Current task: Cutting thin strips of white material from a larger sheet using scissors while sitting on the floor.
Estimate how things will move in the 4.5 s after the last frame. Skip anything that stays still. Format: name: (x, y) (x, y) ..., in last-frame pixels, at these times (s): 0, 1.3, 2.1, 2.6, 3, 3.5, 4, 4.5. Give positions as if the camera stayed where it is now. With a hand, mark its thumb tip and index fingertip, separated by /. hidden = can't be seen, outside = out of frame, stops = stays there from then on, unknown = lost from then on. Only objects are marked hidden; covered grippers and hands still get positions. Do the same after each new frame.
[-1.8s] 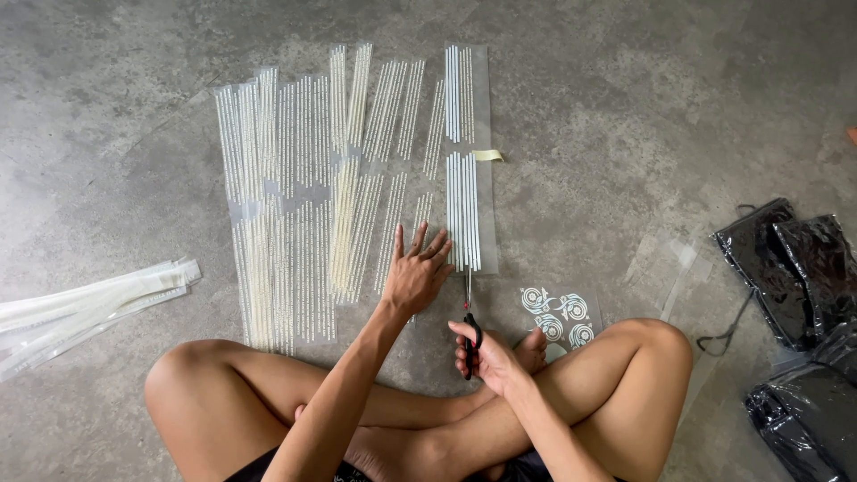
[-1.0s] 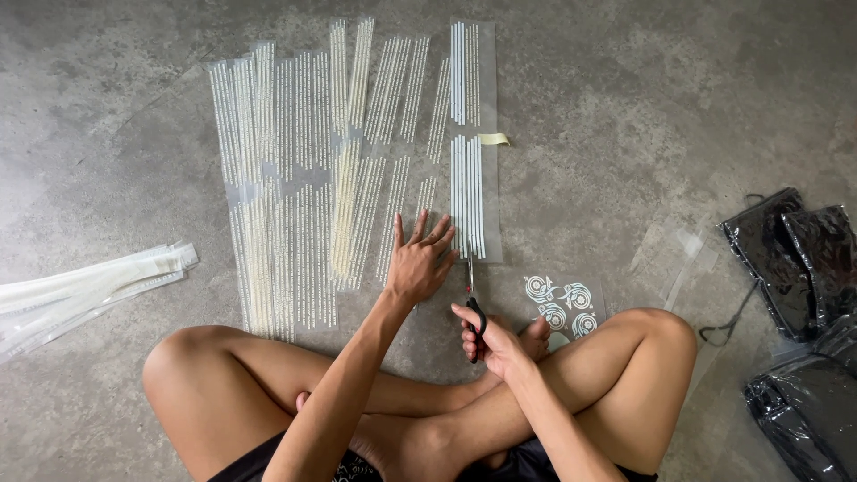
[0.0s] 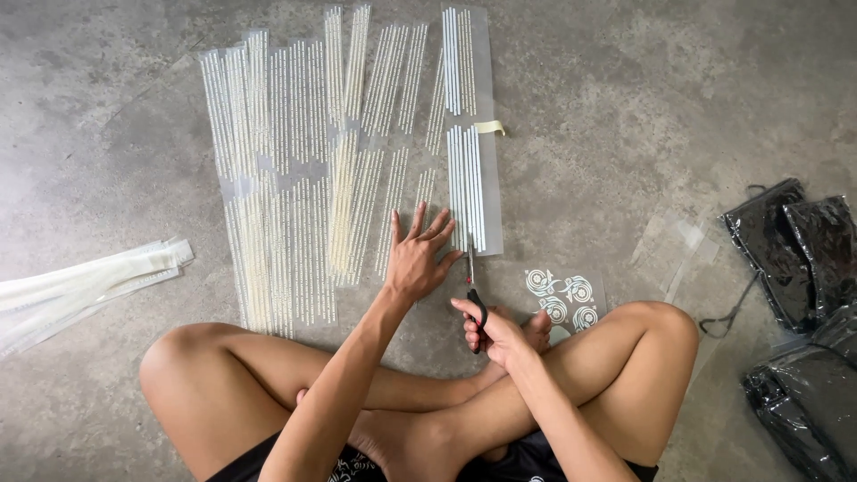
black-handled scissors: (473, 288) (479, 293) (481, 294) (481, 287) (482, 282) (481, 277) (480, 271) (480, 264)
left hand: (463, 253)/(453, 222) (460, 272)/(474, 257) stops
right hand: (454, 301)/(466, 316) (465, 305)/(475, 321) (465, 305)/(477, 322) (467, 301)/(478, 315) (469, 296)/(479, 311) (470, 290)/(480, 305) (470, 282)/(480, 299) (468, 274)/(479, 293)

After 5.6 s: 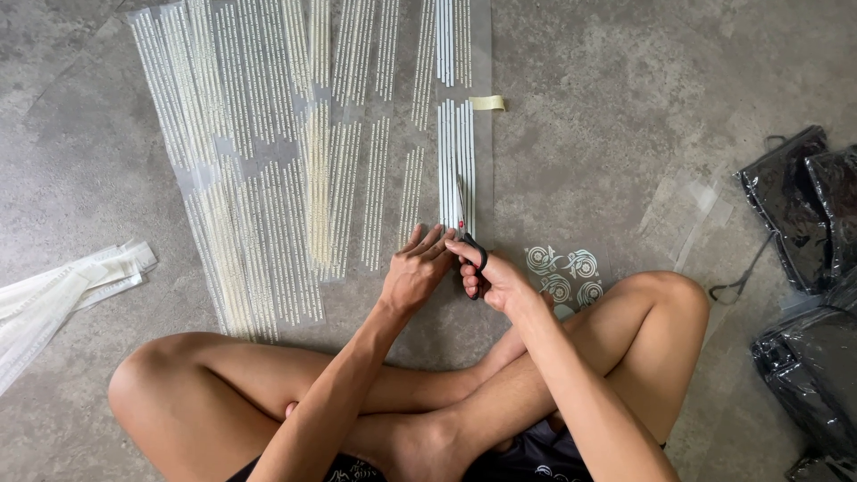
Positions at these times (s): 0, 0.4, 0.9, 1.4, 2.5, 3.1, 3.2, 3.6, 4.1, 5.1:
black-handled scissors: (463, 229) (463, 228) (462, 223) (462, 220) (463, 208) (463, 202) (464, 202) (463, 201) (464, 196) (463, 186)
right hand: (446, 241)/(462, 258) (448, 240)/(464, 257) (445, 232)/(460, 250) (444, 230)/(460, 248) (447, 218)/(462, 238) (447, 213)/(462, 233) (448, 213)/(463, 232) (446, 210)/(461, 229) (447, 203)/(462, 222) (447, 196)/(461, 214)

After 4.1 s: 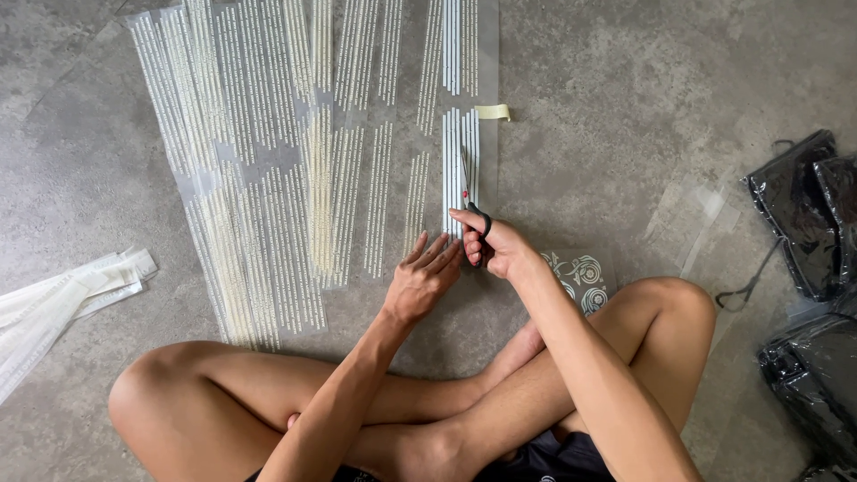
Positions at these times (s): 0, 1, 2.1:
black-handled scissors: (467, 201) (466, 191) (467, 178)
right hand: (450, 208)/(465, 227) (450, 200)/(464, 218) (454, 190)/(466, 201)

